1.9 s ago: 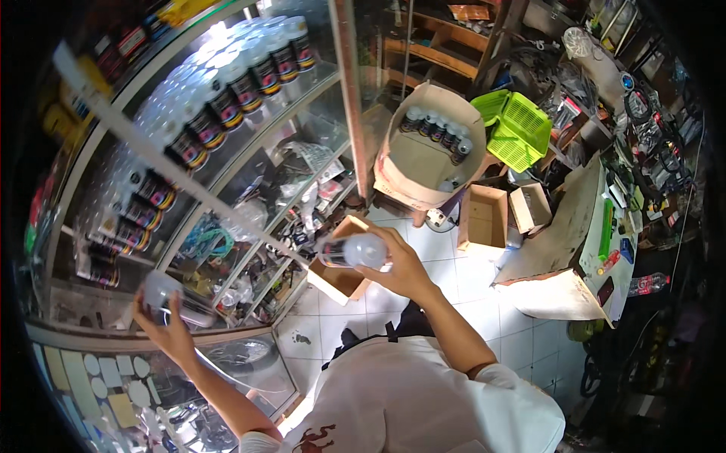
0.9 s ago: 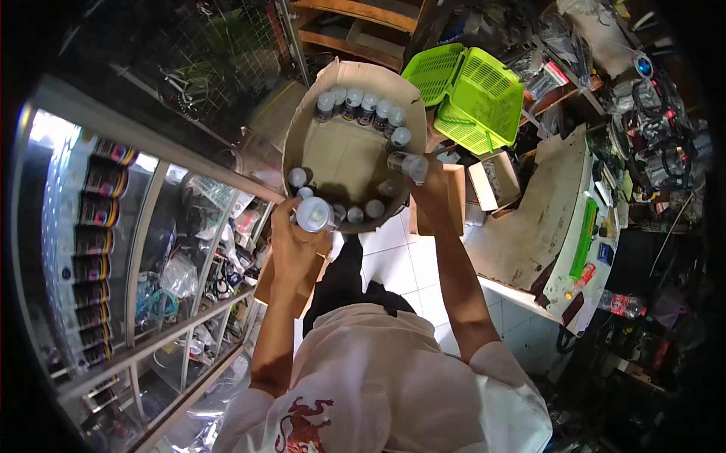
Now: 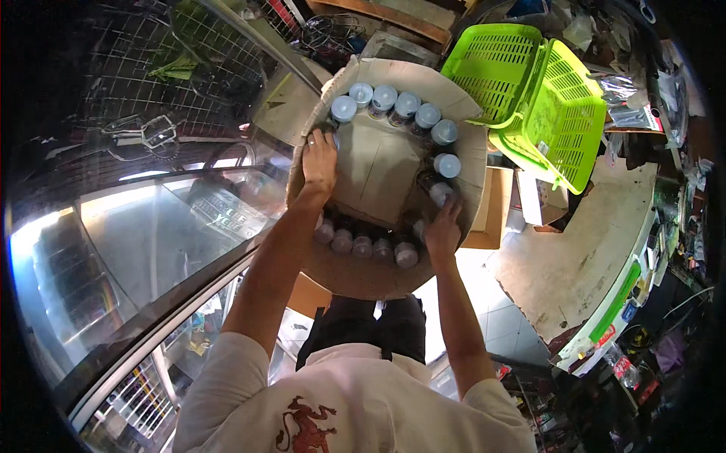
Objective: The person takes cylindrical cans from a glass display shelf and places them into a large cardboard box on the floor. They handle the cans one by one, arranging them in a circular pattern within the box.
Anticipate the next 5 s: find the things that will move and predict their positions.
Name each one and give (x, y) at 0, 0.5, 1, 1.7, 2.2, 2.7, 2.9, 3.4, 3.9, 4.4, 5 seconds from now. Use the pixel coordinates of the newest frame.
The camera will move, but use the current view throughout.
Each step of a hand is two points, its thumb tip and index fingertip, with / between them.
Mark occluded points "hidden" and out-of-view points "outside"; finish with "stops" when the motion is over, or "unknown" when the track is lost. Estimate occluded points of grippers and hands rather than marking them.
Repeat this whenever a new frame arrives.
black spray can with clear cap: hidden hidden hidden hidden (153, 428) (148, 424) (144, 416) (170, 424) (219, 450) (336, 433) (445, 385)
black spray can with clear cap: hidden hidden hidden hidden (149, 428) (149, 428) (149, 428) (142, 414) (175, 446) (289, 444) (347, 409)
left hand: (325, 150)/(324, 135) (335, 145)/(335, 122) (386, 300)/(375, 280) (334, 408)/(319, 401) (296, 443)/(288, 439) (258, 449)/(250, 447) (226, 448)/(217, 447) (139, 409)/(128, 415) (177, 440)/(168, 446) (295, 445)/(268, 441) (351, 412)/(331, 411)
right hand: (424, 213)/(452, 197) (409, 253)/(428, 234) (402, 289)/(410, 268) (346, 391)/(334, 377) (263, 435)/(249, 423) (156, 435)/(143, 435) (152, 427)/(139, 427) (190, 431)/(175, 434) outside (331, 441)/(337, 430) (440, 392)/(470, 380)

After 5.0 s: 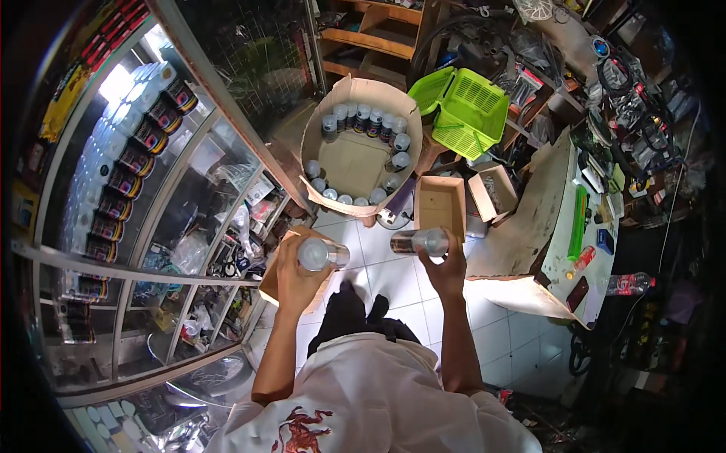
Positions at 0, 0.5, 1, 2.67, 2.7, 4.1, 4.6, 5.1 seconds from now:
black spray can with clear cap: (420, 242) (396, 157) (393, 178) (394, 172) stops
black spray can with clear cap: (322, 255) (309, 173) (308, 146) (320, 146) (320, 146) hidden hidden hidden
left hand: (326, 268)/(307, 238) (320, 184)/(303, 158) (316, 155)/(303, 134) (322, 147)/(321, 138) (322, 147)/(321, 137) (330, 261)/(318, 254) (219, 344)/(205, 340) (136, 360)/(123, 354)
right hand: (416, 248)/(440, 229) (395, 153)/(415, 147) (392, 178)/(403, 170) (380, 211)/(393, 196) (379, 211)/(392, 196) (360, 249)/(359, 232) (215, 325)/(203, 304) (86, 274)/(75, 251)

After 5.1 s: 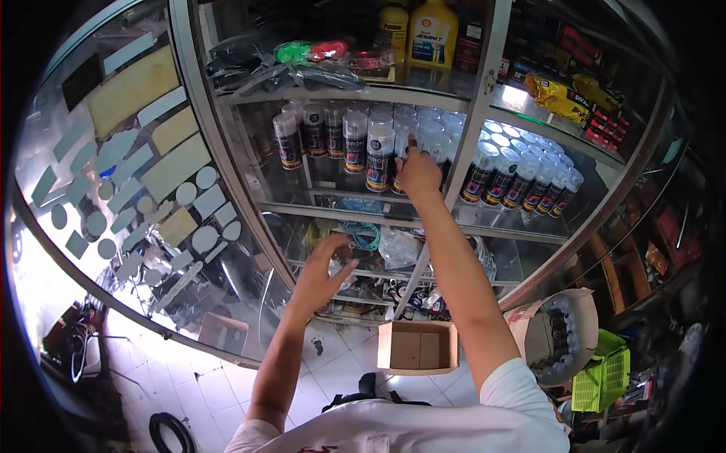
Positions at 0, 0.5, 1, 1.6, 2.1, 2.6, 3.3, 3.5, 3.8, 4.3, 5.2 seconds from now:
black spray can with clear cap: (405, 156) (402, 182) (487, 296) (558, 377) (571, 356) (555, 322) (544, 309) stops
black spray can with clear cap: (379, 156) (377, 159) (343, 174) (526, 329) (556, 321) (524, 311) hidden hidden hidden (527, 310) (527, 310)
left hand: (354, 264)/(346, 240) (383, 153)/(371, 126) (357, 180)/(320, 160) (522, 337)/(525, 301) (554, 330)/(560, 310) (521, 315)/(528, 310) (516, 319)/(518, 311) (519, 316)/(524, 307) (524, 317)/(531, 304) (537, 341)/(541, 328) (496, 366)/(491, 349)
right hand: (396, 162)/(413, 140) (395, 196)/(413, 163) (458, 315)/(487, 281) (544, 382)/(563, 375) (556, 359)/(572, 354) (539, 330)/(551, 323) (526, 318)/(539, 311) (521, 320)/(533, 316) (518, 325)/(529, 320) (521, 340)/(523, 338) (492, 364)/(493, 349)

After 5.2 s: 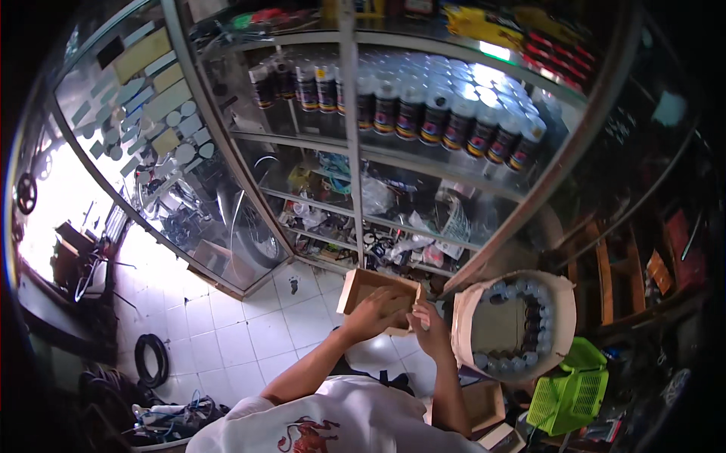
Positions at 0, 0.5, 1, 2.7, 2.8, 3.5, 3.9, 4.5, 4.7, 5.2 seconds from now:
black spray can with clear cap: hidden (350, 87) (340, 90) (534, 304) (536, 305) (543, 304) stops
black spray can with clear cap: (262, 87) (262, 87) (264, 80) (471, 308) (474, 308) (524, 319) (524, 303) (515, 304) (519, 306) (521, 309)
left hand: (402, 316)/(402, 295) (267, 235)/(266, 223) (267, 102)/(262, 88) (453, 332)/(447, 294) (455, 333)/(451, 297) (518, 330)/(524, 309) (484, 343)/(487, 328) (478, 341)/(480, 330) (475, 340)/(477, 331) (471, 344)/(474, 336)
right hand: (408, 317)/(417, 302) (312, 118)/(329, 92) (338, 104)/(341, 96) (525, 306)/(540, 302) (525, 306)/(542, 303) (502, 334)/(518, 324) (510, 305)/(521, 308) (505, 302)/(513, 309) stops

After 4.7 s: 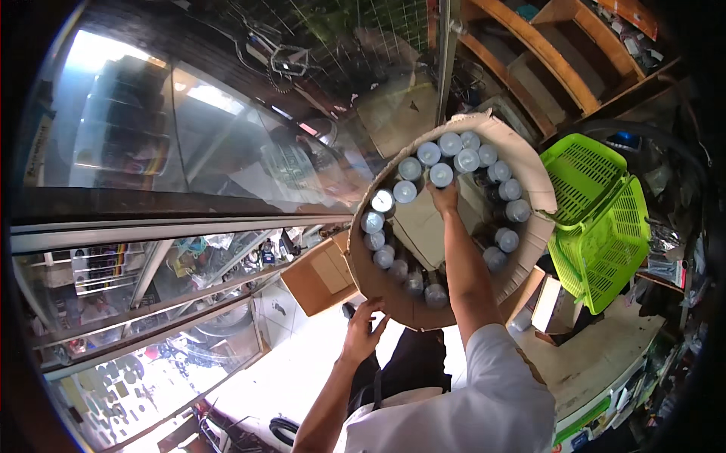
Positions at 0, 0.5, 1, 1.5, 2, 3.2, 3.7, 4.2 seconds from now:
black spray can with clear cap: hidden hidden hidden (89, 285) (97, 295) (368, 302) (429, 201) (424, 187)
black spray can with clear cap: hidden hidden hidden (89, 294) (85, 292) (281, 340) (386, 304) (400, 268)
left hand: (388, 318)/(384, 304) (391, 319)/(389, 305) (347, 318)/(342, 299) (198, 354)/(183, 341) (100, 327)/(85, 316) (293, 364)/(233, 344) (400, 314)/(372, 290) (409, 280)/(392, 255)
right hand: (426, 183)/(441, 174) (429, 182)/(440, 175) (399, 254)/(407, 245) (117, 309)/(109, 292) (109, 299)/(91, 288) (376, 318)/(386, 280) (425, 214)/(427, 186) (430, 196)/(434, 177)

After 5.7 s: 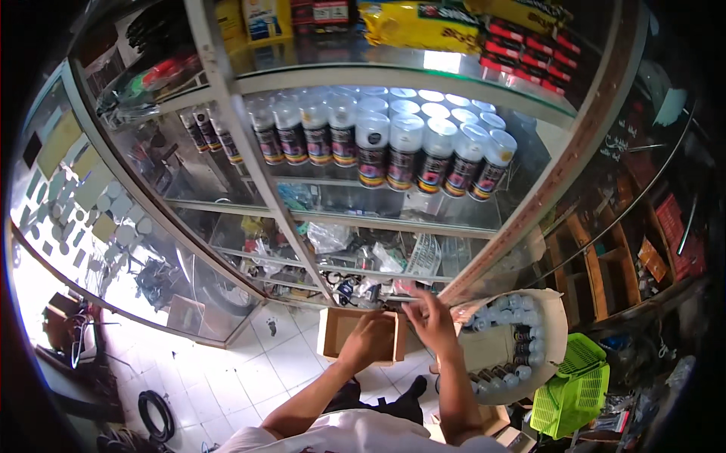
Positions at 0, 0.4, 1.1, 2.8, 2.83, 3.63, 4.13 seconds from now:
black spray can with clear cap: (404, 152) (406, 152) (418, 219) (472, 335) stops
black spray can with clear cap: (372, 149) (372, 149) (373, 137) (462, 378) (465, 377) (465, 364) (449, 356)
left hand: (389, 338)/(389, 325) (316, 321)/(312, 306) (394, 148)/(372, 142) (463, 389)/(464, 365) (467, 389)/(468, 365) (433, 374)/(434, 358) (410, 386)/(409, 374)
right hand: (406, 308)/(415, 291) (392, 144)/(416, 124) (408, 253)/(440, 227) (453, 391)/(466, 367) (452, 394)/(467, 370) (460, 370)/(475, 358) (447, 361)/(461, 351)

